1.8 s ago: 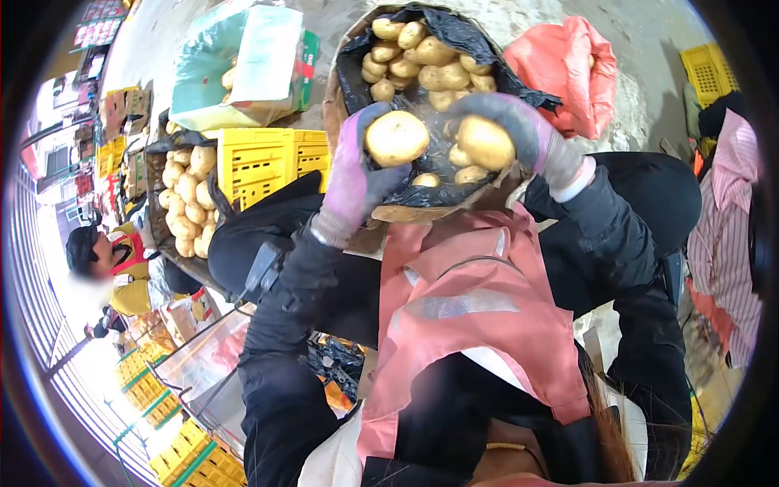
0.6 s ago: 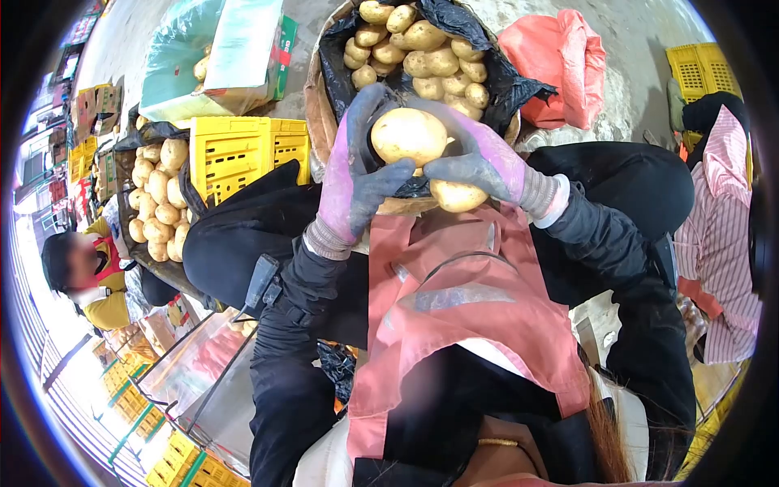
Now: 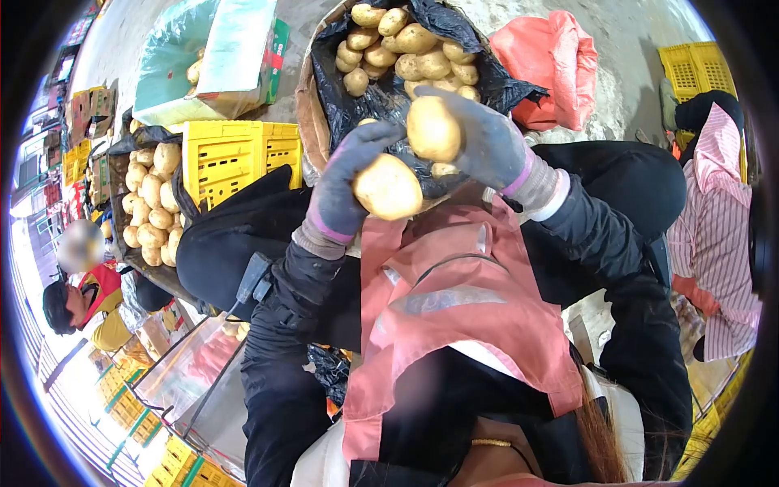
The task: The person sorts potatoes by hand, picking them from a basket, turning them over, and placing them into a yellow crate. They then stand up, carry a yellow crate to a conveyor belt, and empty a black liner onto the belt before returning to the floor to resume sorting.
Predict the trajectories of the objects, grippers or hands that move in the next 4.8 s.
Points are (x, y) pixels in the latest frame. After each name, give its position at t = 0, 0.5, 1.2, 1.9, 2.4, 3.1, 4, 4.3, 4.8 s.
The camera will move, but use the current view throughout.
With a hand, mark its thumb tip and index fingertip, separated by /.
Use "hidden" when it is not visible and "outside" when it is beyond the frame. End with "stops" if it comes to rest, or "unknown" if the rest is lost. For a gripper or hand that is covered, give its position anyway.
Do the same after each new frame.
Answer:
yellow potato: (433, 128) (146, 172) hidden hidden hidden hidden hidden hidden hidden
yellow potato: (387, 186) (165, 227) hidden hidden hidden hidden hidden hidden hidden
large oblong potato: hidden hidden hidden (416, 133) (389, 165) (405, 123) (401, 124) (399, 141) (402, 133)
left hand: (367, 139)/(389, 126) (154, 196)/(160, 165) (469, 127)/(434, 104) (429, 169)/(398, 101) (335, 113)/(355, 102) (384, 129)/(382, 105) (417, 161)/(384, 100) (411, 161)/(378, 111) (393, 162)/(375, 96)
right hand: (452, 116)/(424, 107) (486, 64)/(437, 50) (526, 47)/(493, 32) (453, 108)/(415, 122) (415, 168)/(393, 128) (428, 125)/(426, 88) (425, 148)/(421, 99) (427, 142)/(416, 94) (418, 172)/(411, 99)

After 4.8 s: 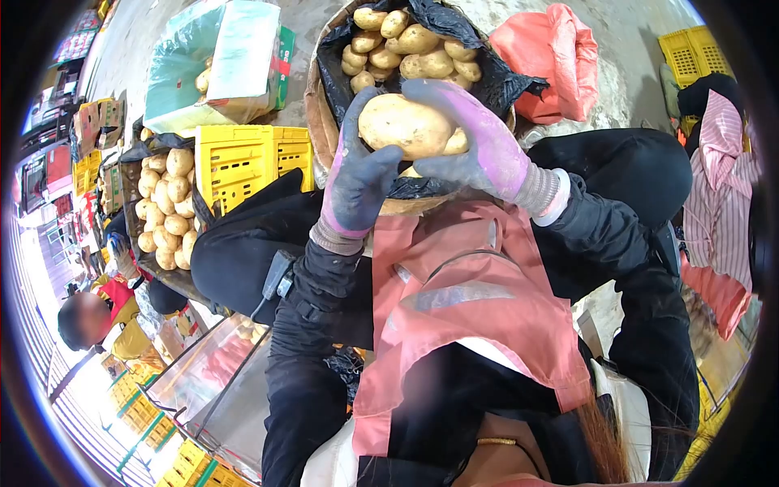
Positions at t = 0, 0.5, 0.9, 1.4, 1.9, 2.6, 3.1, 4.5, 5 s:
large oblong potato: (405, 127) (145, 168) hidden hidden hidden hidden hidden hidden hidden
large oval potato: hidden (452, 138) (443, 130) (431, 120) (400, 117) (388, 119) (167, 196) hidden hidden
oblong yellow potato: hidden hidden hidden hidden hidden hidden hidden (428, 95) (423, 146)
round yellow potato: hidden hidden hidden hidden hidden hidden hidden (477, 100) (463, 150)
left hand: (398, 153)/(379, 93) (175, 155)/(174, 134) (465, 149)/(450, 122) (404, 101)/(432, 116) (347, 122)/(364, 106) (378, 128)/(371, 97) (140, 182)/(134, 172) (430, 100)/(428, 86) (391, 129)/(414, 129)
right hand: (423, 164)/(413, 93) (506, 46)/(478, 35) (509, 38)/(485, 29) (484, 60)/(462, 60) (441, 111)/(415, 92) (432, 144)/(413, 91) (504, 40)/(471, 22) (463, 70)/(451, 70) (438, 160)/(424, 112)

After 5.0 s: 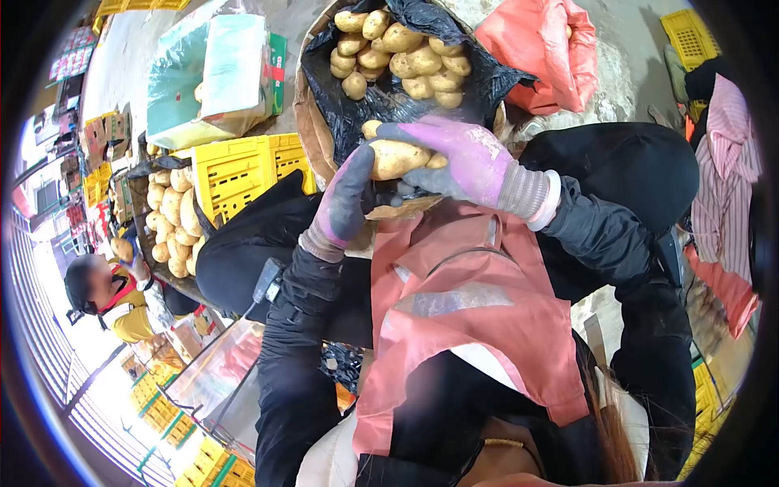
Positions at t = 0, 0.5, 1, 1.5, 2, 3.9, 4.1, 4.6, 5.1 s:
oblong yellow potato: (397, 158) (367, 190) (193, 242) hidden hidden hidden hidden hidden hidden
round yellow potato: (436, 159) (423, 141) (148, 206) hidden hidden hidden hidden hidden hidden
oval yellow potato: hidden hidden hidden hidden hidden (345, 166) (375, 201) (164, 171) hidden
small oval potato: hidden hidden hidden hidden hidden (421, 120) (392, 126) (428, 109) (424, 100)
left hand: (361, 145)/(391, 138) (338, 141)/(366, 140) (148, 210)/(162, 196) (200, 241)/(201, 231) (383, 124)/(381, 114) (349, 148)/(348, 119) (356, 153)/(390, 144) (172, 177)/(164, 174) (357, 52)/(346, 35)
right hand: (411, 172)/(393, 124) (413, 126)/(398, 117) (424, 80)/(398, 63) (440, 79)/(410, 74) (437, 58)/(413, 54) (406, 105)/(393, 104) (374, 91)/(352, 85) (413, 75)/(396, 71) (411, 85)/(397, 65)

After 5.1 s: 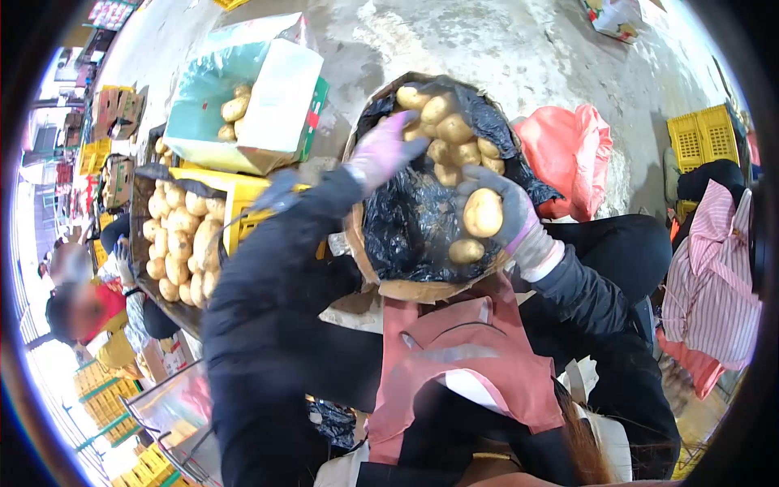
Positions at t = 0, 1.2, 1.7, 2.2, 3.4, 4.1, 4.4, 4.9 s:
small oval potato: (482, 212) (490, 266) (464, 280) (512, 211) (487, 282) (477, 281) (487, 275) (478, 291)
large yellow potato: hidden (452, 246) (336, 220) hidden hidden hidden hidden hidden
large pale potato: hidden hidden hidden hidden (445, 238) (433, 239) (446, 228) (430, 243)
left hand: (425, 141)/(414, 117) (441, 248)/(436, 211) (318, 233)/(314, 204) (335, 142)/(345, 135) (429, 244)/(420, 199) (401, 229)/(415, 205) (409, 235)/(417, 207) (437, 276)/(414, 210)
right hand: (475, 196)/(466, 172) (460, 277)/(464, 207) (442, 249)/(431, 216) (509, 184)/(496, 156) (482, 243)/(454, 220) (468, 251)/(448, 205) (488, 219)/(450, 229) (454, 279)/(456, 206)

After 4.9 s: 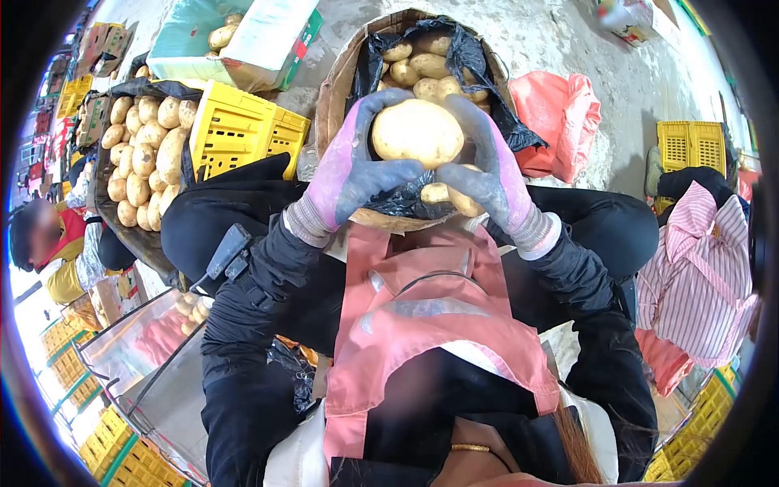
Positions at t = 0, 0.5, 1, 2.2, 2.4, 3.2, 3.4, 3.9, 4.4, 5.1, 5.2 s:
small oval potato: (466, 195) (472, 202) (477, 208) (405, 153) (342, 99) (160, 178) hidden hidden hidden hidden hidden
large pale potato: (417, 134) (429, 140) (428, 153) hidden hidden hidden hidden hidden hidden hidden hidden
left hand: (424, 166)/(403, 101) (432, 179)/(414, 107) (436, 190)/(418, 117) (116, 166)/(102, 167) (120, 173)/(117, 171) (179, 237)/(173, 235) (161, 237)/(149, 226) (162, 224)/(148, 216) (142, 182)/(127, 169) (172, 138)/(160, 133) (174, 125)/(153, 111)
right hand: (442, 173)/(448, 105) (435, 173)/(451, 105) (442, 175)/(448, 120) (399, 122)/(387, 131) (333, 71)/(323, 79) (164, 180)/(146, 164) (175, 181)/(156, 156) (171, 201)/(155, 173) (175, 201)/(155, 186) (168, 207)/(154, 193) (157, 193)/(149, 179)

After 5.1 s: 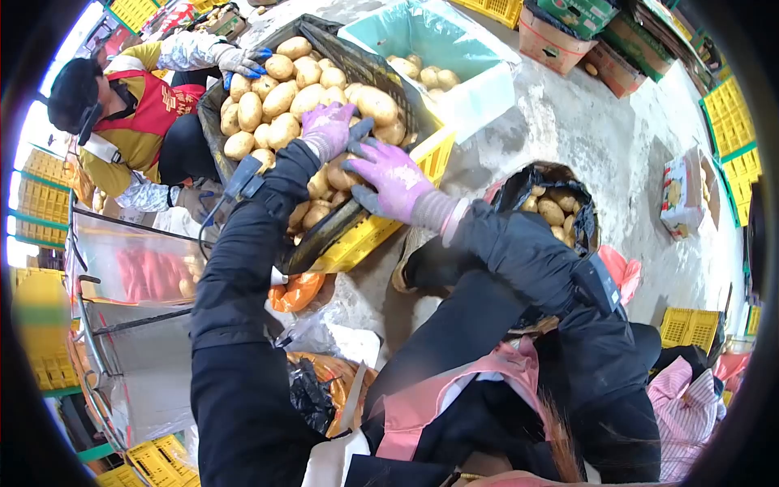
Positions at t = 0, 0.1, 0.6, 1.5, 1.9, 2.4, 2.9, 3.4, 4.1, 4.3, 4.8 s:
small yellow potato: hidden hidden hidden (538, 228) (544, 204) (556, 196) (564, 179) (586, 199) (319, 343) (356, 350) (358, 336)
large round potato: hidden hidden hidden hidden hidden hidden hidden hidden (304, 225) (354, 314) (374, 328)
black plastic liner: (548, 213) (548, 213) (548, 213) (548, 213) (548, 213) (564, 252) (545, 242) (497, 219) (497, 219) (497, 219) hidden
left hand: (370, 128)/(352, 110) (373, 118)/(358, 86) (476, 83)/(479, 63) (546, 245)/(543, 230) (556, 221)/(555, 209) (588, 218)/(576, 202) (575, 200)/(573, 179) (605, 213)/(589, 200) (290, 312)/(303, 280) (346, 317)/(353, 304) (378, 310)/(372, 307)
right hand: (356, 189)/(348, 164) (370, 171)/(365, 150) (543, 235)/(539, 229) (550, 248)/(554, 235) (543, 252)/(555, 237) (609, 209)/(614, 208) (535, 225)/(546, 207) (634, 182)/(638, 176) (305, 256)/(310, 198) (347, 295)/(335, 276) (387, 106)/(371, 78)

